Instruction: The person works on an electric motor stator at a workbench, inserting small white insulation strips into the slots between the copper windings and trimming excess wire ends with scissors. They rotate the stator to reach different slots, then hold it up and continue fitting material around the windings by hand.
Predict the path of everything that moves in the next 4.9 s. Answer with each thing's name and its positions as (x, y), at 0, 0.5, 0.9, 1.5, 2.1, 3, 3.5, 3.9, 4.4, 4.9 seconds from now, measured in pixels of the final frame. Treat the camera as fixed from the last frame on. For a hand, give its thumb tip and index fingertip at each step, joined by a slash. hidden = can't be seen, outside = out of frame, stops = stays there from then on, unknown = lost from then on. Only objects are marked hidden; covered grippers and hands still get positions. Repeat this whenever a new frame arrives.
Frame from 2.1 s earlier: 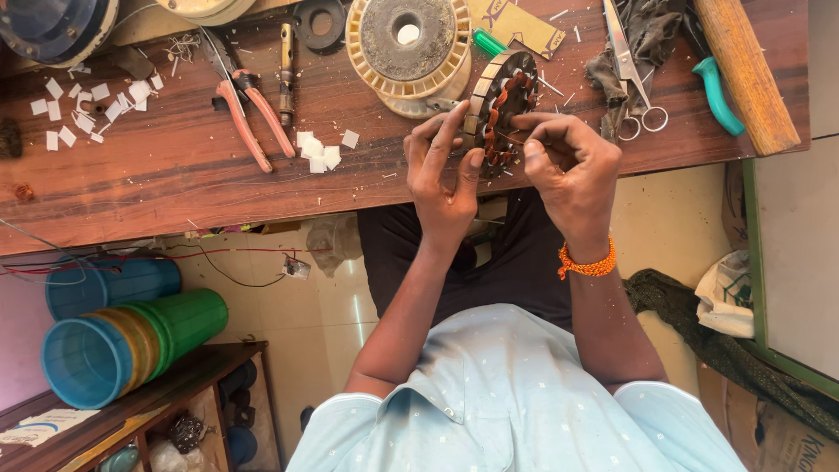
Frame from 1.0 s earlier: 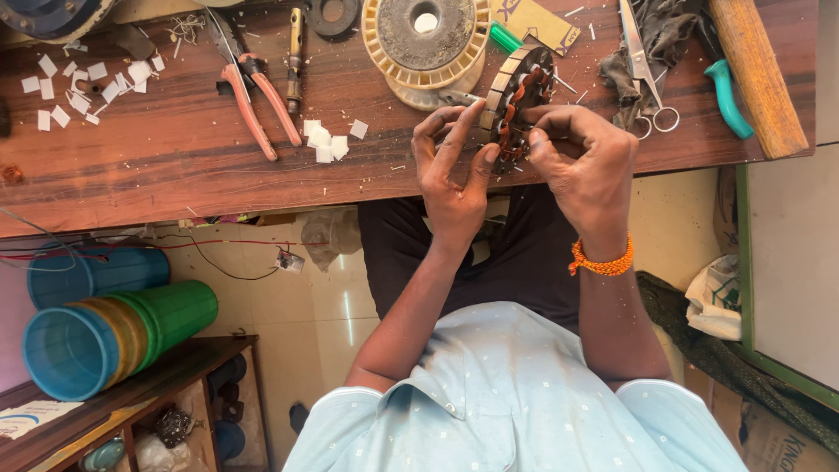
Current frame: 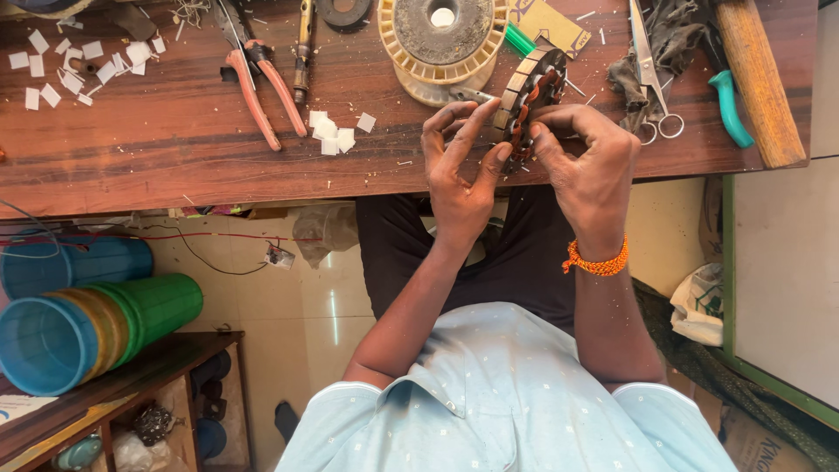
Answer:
motor stator with copper windings and shaft: (531, 106) (518, 109) (530, 101) (547, 103) (543, 104) (539, 101) (458, 121) (454, 129) (472, 118) (467, 123)
left hand: (513, 148)/(493, 104) (516, 149)/(521, 111) (523, 147)/(535, 131) (493, 146)/(469, 107) (486, 151)/(465, 120) (503, 156)/(473, 110) (514, 119)/(514, 77) (571, 103)/(569, 66) (590, 101)/(578, 88) (590, 92)/(587, 53)
right hand: (538, 124)/(539, 118) (559, 120)/(554, 120) (550, 136)/(546, 138) (544, 135)/(541, 134) (532, 128)/(536, 130) (525, 125)/(534, 117) (577, 108)/(588, 107) (636, 89)/(643, 91) (657, 87)/(656, 89) (644, 86)/(657, 80)

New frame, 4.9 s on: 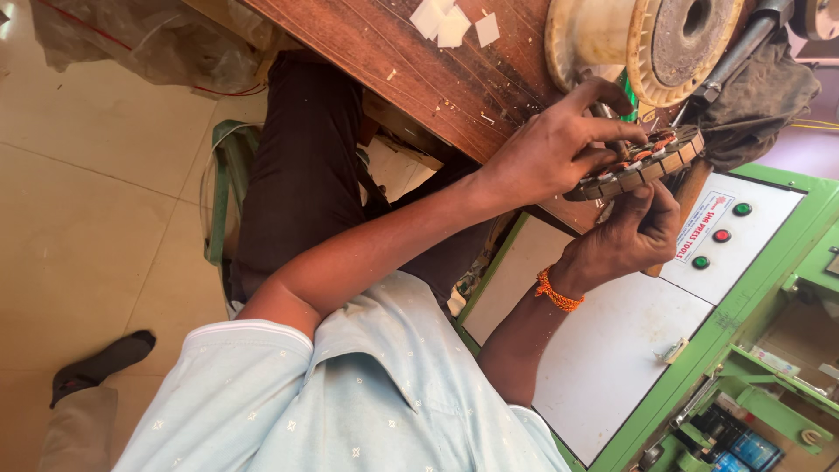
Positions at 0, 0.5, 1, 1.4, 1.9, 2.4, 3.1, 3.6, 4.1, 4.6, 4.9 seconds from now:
motor stator with copper windings and shaft: (637, 163) (647, 164) (679, 182) (670, 188) (707, 236) (789, 161) outside outside (818, 182) (736, 124) (705, 105)
cream plastic spool with ribbed flange: (640, 35) (640, 35) (640, 35) (640, 35) (610, 70) (591, 108) (582, 107) stops
left hand: (613, 156)/(646, 129) (593, 140)/(590, 124) (553, 145)/(572, 112) (570, 92)/(552, 67) outside outside outside outside outside outside (519, 8)/(520, 12)
right hand: (649, 184)/(643, 178) (666, 197)/(641, 171) (587, 165)/(688, 157) (645, 202)/(654, 168) (616, 212)/(613, 168) (650, 100)/(650, 38) (710, 165)/(704, 142) (667, 155)/(660, 138) (636, 111)/(656, 86) (646, 91)/(648, 88) (602, 105)/(619, 86)

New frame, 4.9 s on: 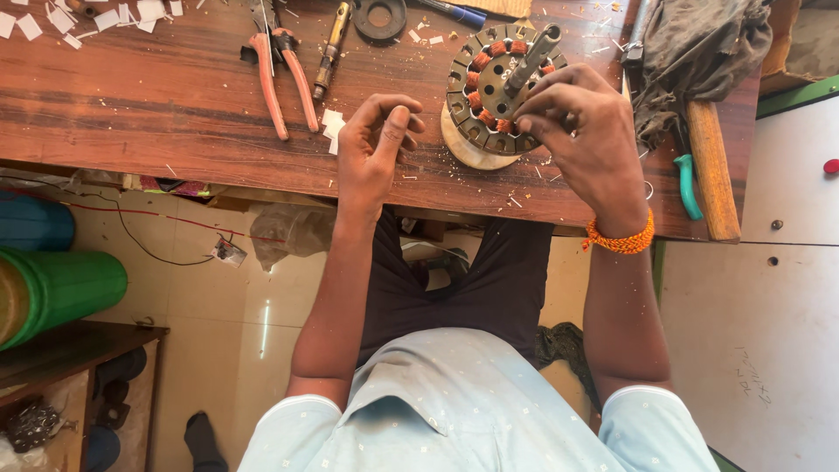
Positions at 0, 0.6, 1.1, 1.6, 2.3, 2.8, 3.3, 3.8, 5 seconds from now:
motor stator with copper windings and shaft: (506, 89) (505, 89) (511, 89) (513, 90) (513, 90) (515, 88) (515, 88) (514, 85) (583, 176)
cream plastic spool with ribbed flange: (481, 135) (481, 135) (481, 135) (481, 135) (481, 135) (481, 135) (481, 135) (481, 135) (493, 70)
left hand: (403, 109)/(416, 108) (377, 130)/(399, 136) (394, 144)/(410, 145) (419, 153)/(417, 152) (423, 155)/(419, 154) (427, 158)/(422, 156) (427, 158)/(423, 157) (426, 153)/(422, 153) (465, 111)/(445, 66)
right hand: (520, 121)/(522, 103) (556, 95)/(566, 86) (543, 103)/(552, 98) (676, 102)/(665, 99) (556, 41)/outside (546, 52)/(544, 36) (541, 42)/(558, 35) (619, 48)/(605, 47) (693, 151)/(651, 146)

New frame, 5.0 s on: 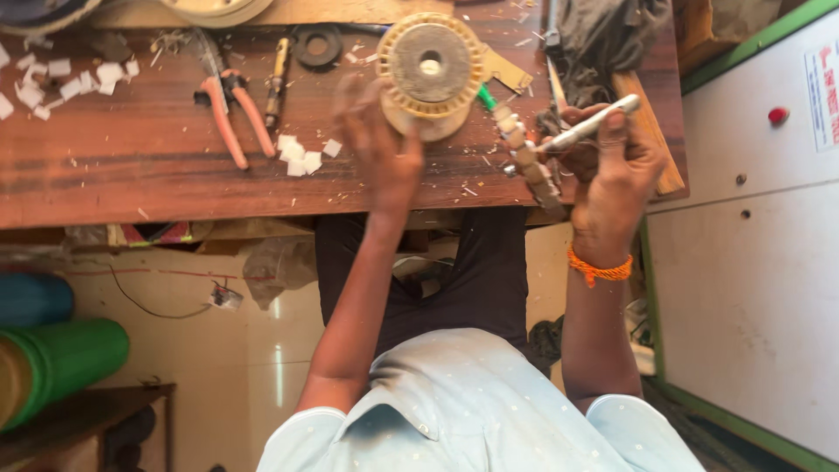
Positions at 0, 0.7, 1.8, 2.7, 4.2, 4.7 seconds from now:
motor stator with copper windings and shaft: (530, 157) (453, 147) (475, 144) (488, 150) (469, 128) (463, 137)
cream plastic spool with ribbed flange: (429, 76) (409, 63) stops
left hand: (415, 119)/(385, 80) (488, 183)/(440, 129) (494, 190)/(434, 107) (491, 151)/(477, 127) (478, 177)/(495, 155) (478, 177)/(479, 166)
right hand: (618, 115)/(583, 118) (530, 128)/(508, 127) (488, 169)/(495, 150) (502, 162)/(506, 148) (501, 190)/(511, 170) (489, 171)/(501, 149)

